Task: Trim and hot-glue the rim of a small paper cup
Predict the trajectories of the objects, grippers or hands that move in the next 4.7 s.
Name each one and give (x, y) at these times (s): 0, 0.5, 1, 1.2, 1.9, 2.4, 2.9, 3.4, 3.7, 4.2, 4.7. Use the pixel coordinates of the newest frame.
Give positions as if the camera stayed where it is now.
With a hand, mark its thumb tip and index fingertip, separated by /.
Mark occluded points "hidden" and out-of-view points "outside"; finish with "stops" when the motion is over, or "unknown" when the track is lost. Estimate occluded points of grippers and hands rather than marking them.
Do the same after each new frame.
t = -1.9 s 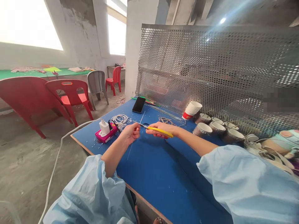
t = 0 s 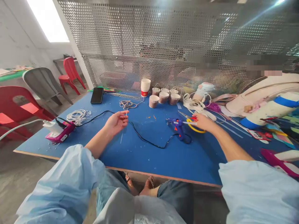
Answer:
thin straight wire: (124, 125) (134, 123) (133, 128) (135, 128) (140, 133) (143, 136) (145, 122) (150, 124) (152, 126) (151, 125) (149, 124)
left hand: (125, 117)/(128, 112) (137, 115)/(139, 112) (137, 111)/(141, 116) (142, 114)/(144, 117) (152, 124)/(148, 127) (156, 124)/(151, 130) (150, 127)/(148, 126) (150, 130)/(149, 131) stops
right hand: (191, 122)/(192, 118) (198, 119)/(198, 117) unknown

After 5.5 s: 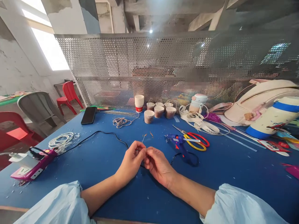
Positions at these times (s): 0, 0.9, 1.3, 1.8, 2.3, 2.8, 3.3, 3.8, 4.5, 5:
thin straight wire: (143, 142) (139, 155) (139, 157) (136, 147) (132, 144) (133, 148) (135, 152) (136, 150) (136, 153) (132, 149)
left hand: (148, 147)/(145, 151) (150, 150)/(143, 154) (153, 153)/(147, 154) (142, 145)/(137, 154) (142, 149)/(141, 148) (140, 149)/(139, 146) (139, 152)/(140, 149) (142, 152)/(141, 148) (138, 155)/(141, 152) (137, 145)/(140, 144)
right hand: (144, 149)/(147, 155) (146, 149)/(146, 154) (148, 145)/(153, 152) (149, 144)/(152, 151) (147, 147)/(147, 152) (149, 145)/(150, 153) (149, 145)/(151, 152) (150, 143)/(153, 149) (149, 145)/(151, 153) (150, 144)/(153, 149)

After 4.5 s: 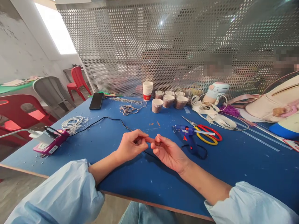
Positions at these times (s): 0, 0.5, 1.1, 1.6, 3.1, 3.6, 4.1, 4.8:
thin straight wire: (143, 141) (139, 137) (138, 138) (134, 136) (89, 118) (92, 118) (99, 121) (81, 115)
left hand: (145, 143)/(147, 140) (144, 133)/(147, 133) (148, 132)/(151, 137) (145, 129)/(140, 135) (79, 110)/(85, 110) unknown
right hand: (157, 134)/(159, 142) (157, 133)/(161, 138) (159, 132)/(159, 138) (158, 132)/(160, 137) (81, 113)/(83, 112) (80, 108)/(83, 111) (83, 108)/(88, 111) (76, 110)/(75, 110)

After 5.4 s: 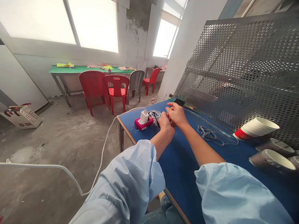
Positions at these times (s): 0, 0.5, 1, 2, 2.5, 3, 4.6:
thin straight wire: (167, 115) (172, 115) (181, 117) (170, 116) (181, 124) hidden (186, 127)
left hand: (167, 112)/(167, 116) (169, 106)/(170, 113) (180, 111)/(181, 113) (169, 107)/(168, 114) (179, 109)/(177, 116) (185, 108)/(185, 115) (190, 114)/(183, 118)
right hand: (166, 108)/(165, 106) (167, 108)/(165, 112) (175, 105)/(178, 111) (169, 111)/(167, 112) (175, 109)/(174, 111) (172, 105)/(169, 106) (176, 114)/(178, 111)

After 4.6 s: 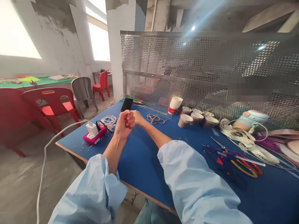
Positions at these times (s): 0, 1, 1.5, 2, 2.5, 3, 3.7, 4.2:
thin straight wire: (131, 122) (135, 126) (136, 126) hidden hidden hidden hidden hidden
length of gray string: hidden (160, 117) (167, 96) (189, 74) (245, 123) outside (187, 205) (207, 209)
left hand: (130, 110)/(127, 116) (136, 115)/(134, 114) (138, 117)/(138, 113) (145, 119)/(146, 115) (175, 129)/(174, 131) (208, 158)/(205, 161) (161, 155)/(160, 155) (193, 157)/(193, 160)
right hand: (126, 113)/(128, 110) (166, 99)/(165, 98) (183, 66)/(183, 66) (214, 35)/(217, 27) unknown

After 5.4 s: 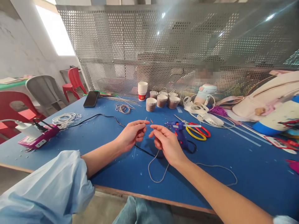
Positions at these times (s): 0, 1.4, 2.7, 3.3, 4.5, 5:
thin straight wire: (141, 134) (135, 136) stops
blue hot glue gun: (178, 129) (178, 129) (165, 138) (167, 137) stops
length of gray string: (163, 180) (172, 161) (161, 181) stops
left hand: (147, 125)/(149, 123) (144, 128)/(143, 129) (146, 131)/(145, 134) (148, 130)/(144, 133) (147, 132)/(143, 130) (145, 130)/(143, 134)
right hand: (153, 130)/(151, 127) (231, 106)/(231, 104) (161, 142)/(165, 148) (162, 140)/(166, 146) (163, 141)/(167, 147) (163, 140)/(169, 146)

